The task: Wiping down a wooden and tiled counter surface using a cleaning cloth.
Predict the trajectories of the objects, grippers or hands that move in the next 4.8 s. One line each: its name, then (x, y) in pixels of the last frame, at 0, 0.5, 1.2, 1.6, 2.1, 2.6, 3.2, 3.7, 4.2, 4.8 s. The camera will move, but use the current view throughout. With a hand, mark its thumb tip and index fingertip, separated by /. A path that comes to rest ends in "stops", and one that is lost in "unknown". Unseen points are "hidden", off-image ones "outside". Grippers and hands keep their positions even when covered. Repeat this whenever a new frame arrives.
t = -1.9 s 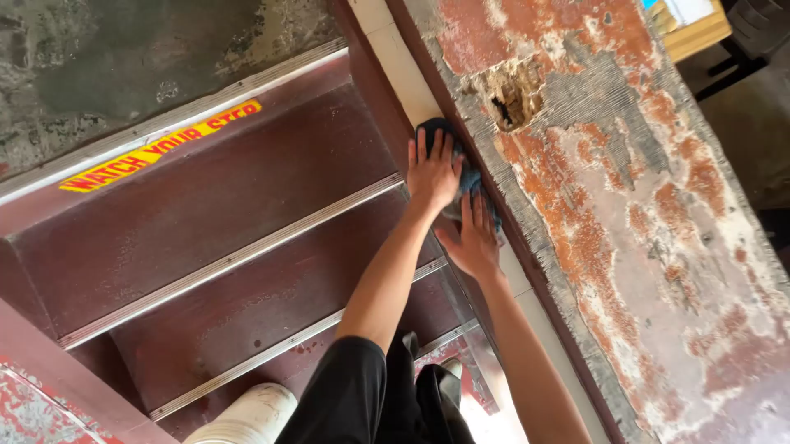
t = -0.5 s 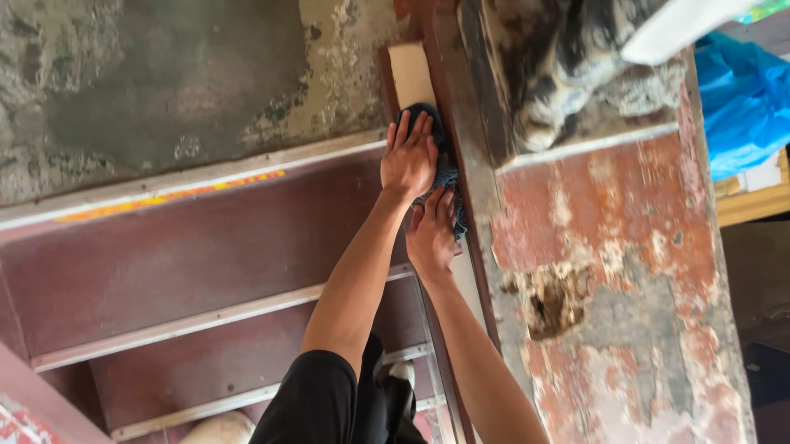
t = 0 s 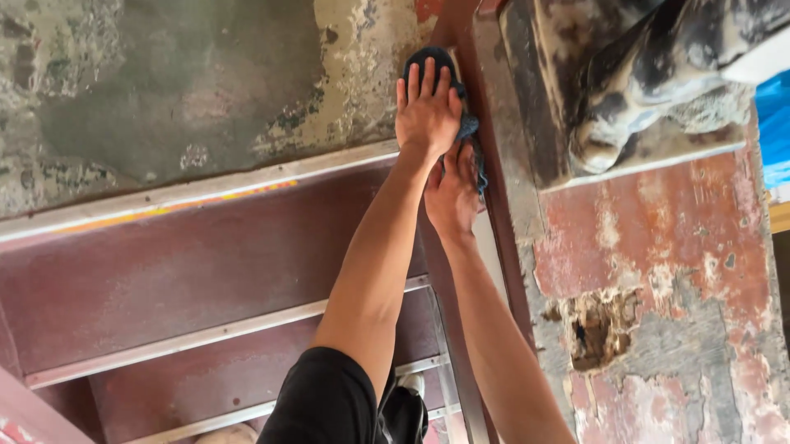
dark blue cleaning cloth: (454, 117) (449, 229) (269, 66) (282, 113) (336, 292) (323, 267) (380, 267) (465, 383) (441, 351) (411, 229)
left hand: (454, 91)/(445, 64) (447, 204)/(446, 174) (246, 31)/(239, 12) (273, 88)/(259, 63) (335, 271)/(333, 239) (330, 250)/(322, 217) (393, 264)/(389, 230) (475, 384)/(474, 354) (444, 347)/(444, 316) (410, 205)/(408, 181)
right hand: (437, 166)/(456, 141) (408, 285)/(445, 256) (252, 147)/(284, 85) (268, 199)/(292, 151) (291, 361)/(326, 319) (278, 336)/(310, 299) (358, 297)/(364, 288) (457, 401)/(454, 396) (417, 367)/(438, 355) (387, 256)/(414, 241)

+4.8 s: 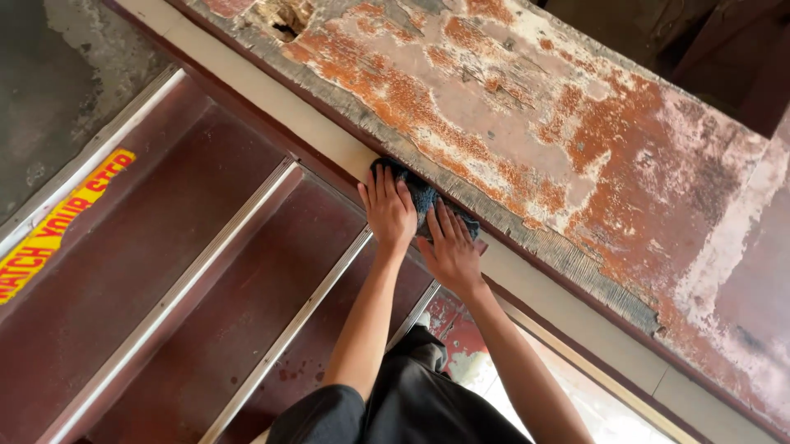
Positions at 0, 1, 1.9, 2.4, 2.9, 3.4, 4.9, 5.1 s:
dark blue cleaning cloth: (422, 200) (720, 325) (506, 297) (501, 309) (483, 266) (456, 233) (338, 141) (358, 168)
left hand: (400, 183)/(387, 168) (714, 326)/(700, 294) (478, 281)/(471, 270) (476, 285)/(459, 273) (488, 272)/(455, 252) (449, 236)/(438, 228) (335, 151)/(323, 132) (353, 177)/(342, 157)
right hand: (420, 239)/(434, 207) (728, 352)/(748, 340) (480, 333)/(488, 284) (486, 349)/(473, 333) (498, 289)/(507, 289) (465, 245)/(470, 247) (350, 180)/(353, 167) (368, 210)/(370, 197)

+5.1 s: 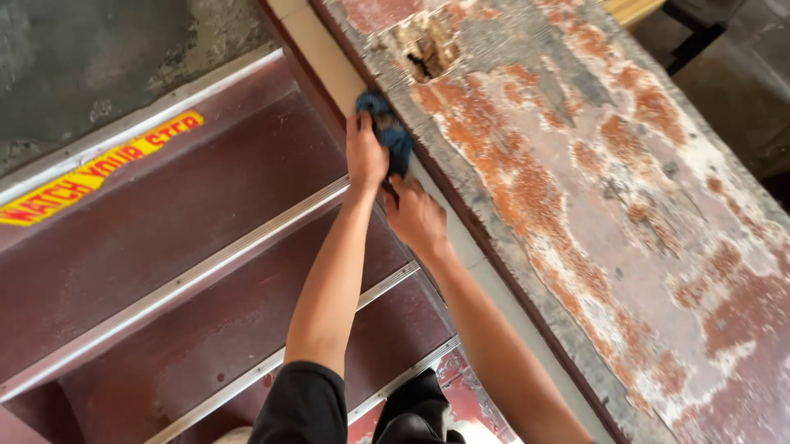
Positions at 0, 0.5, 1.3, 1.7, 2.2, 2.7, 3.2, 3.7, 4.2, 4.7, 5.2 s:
dark blue cleaning cloth: (388, 133) (448, 253) (711, 430) (675, 421) (656, 411) outside outside outside (745, 435) outside outside
left hand: (373, 141)/(367, 111) (439, 246)/(427, 233) (656, 353)/(676, 354) (636, 411)/(660, 398) (638, 426)/(661, 405) outside outside outside outside/(766, 424) outside outside
right hand: (390, 199)/(395, 180) (455, 290)/(469, 277) outside (652, 408)/(674, 402) (656, 415)/(696, 420) outside outside outside (756, 420)/(769, 406) outside (751, 441)/(765, 417)

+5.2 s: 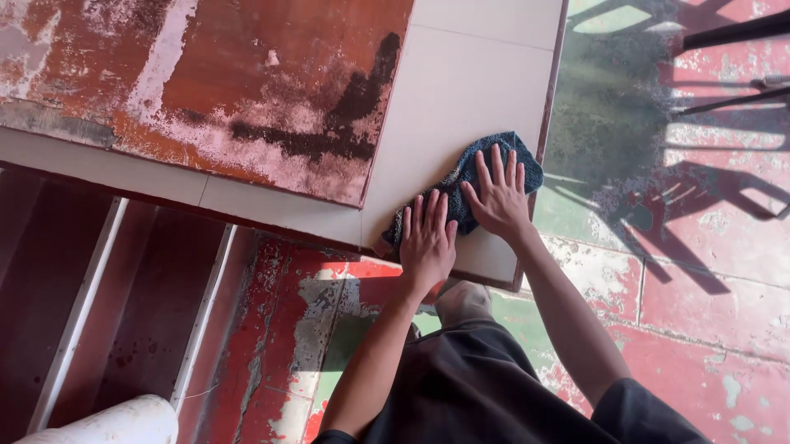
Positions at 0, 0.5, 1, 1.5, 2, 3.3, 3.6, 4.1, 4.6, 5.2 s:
dark blue cleaning cloth: (464, 191) (461, 69) (432, 139) (403, 174) (439, 87) (405, 173) (465, 135) (434, 33) (424, 38) (441, 182)
left hand: (454, 223)/(442, 194) (463, 86)/(444, 70) (437, 179)/(422, 166) (396, 203)/(382, 214) (422, 108)/(419, 119) (409, 216)/(390, 203) (481, 154)/(455, 152) (451, 34)/(428, 27) (423, 70)/(416, 57) (480, 201)/(469, 207)
right hand: (464, 185)/(482, 151) (455, 59)/(463, 33) (421, 136)/(419, 103) (401, 157)/(408, 136) (430, 61)/(430, 54) (420, 165)/(403, 143) (477, 137)/(448, 124) (455, 14)/(431, 11) (431, 38)/(413, 18) (455, 176)/(433, 184)

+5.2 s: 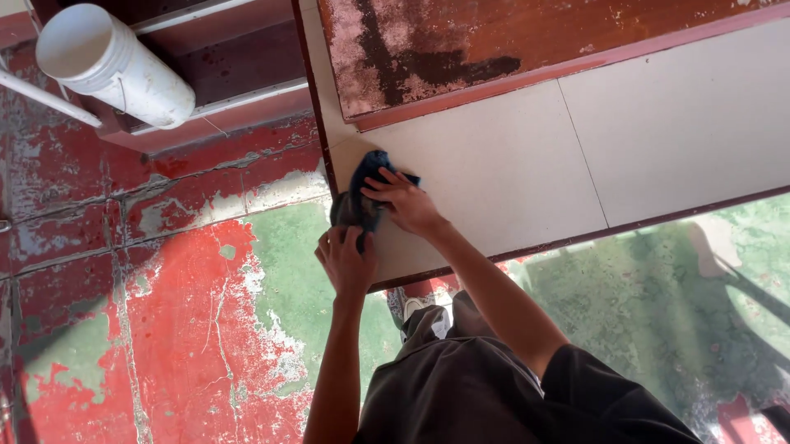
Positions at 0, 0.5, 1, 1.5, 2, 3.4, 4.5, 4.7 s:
dark blue cleaning cloth: (368, 195) (607, 182) (572, 152) (520, 190) (585, 198) (537, 214) (518, 154) (525, 136)
left hand: (365, 237)/(356, 230) (578, 209)/(579, 193) (545, 140)/(549, 125) (529, 219)/(506, 185) (577, 249)/(561, 209) (532, 232)/(514, 189) (491, 172)/(459, 159) (499, 141)/(482, 142)
right hand: (386, 207)/(362, 189) (626, 199)/(620, 171) (654, 126)/(629, 110) (535, 198)/(530, 171) (583, 229)/(586, 195) (544, 230)/(554, 190) (537, 161)/(561, 132) (546, 123)/(562, 117)

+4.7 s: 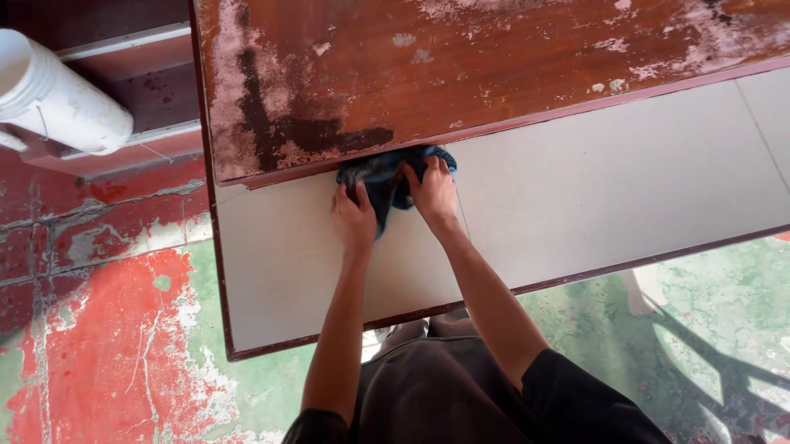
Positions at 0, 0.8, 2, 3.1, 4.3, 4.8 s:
dark blue cleaning cloth: (390, 180) (577, 134) (405, 212) (581, 203) (567, 191) (662, 136)
left hand: (364, 185)/(352, 184) (586, 124)/(579, 125) (402, 237)/(384, 204) (583, 242)/(561, 208) (575, 205)/(547, 165) (673, 141)/(663, 112)
right hand: (407, 169)/(425, 162) (613, 114)/(623, 117) (415, 227)/(418, 196) (576, 239)/(584, 194) (583, 214)/(585, 185) (678, 141)/(696, 115)

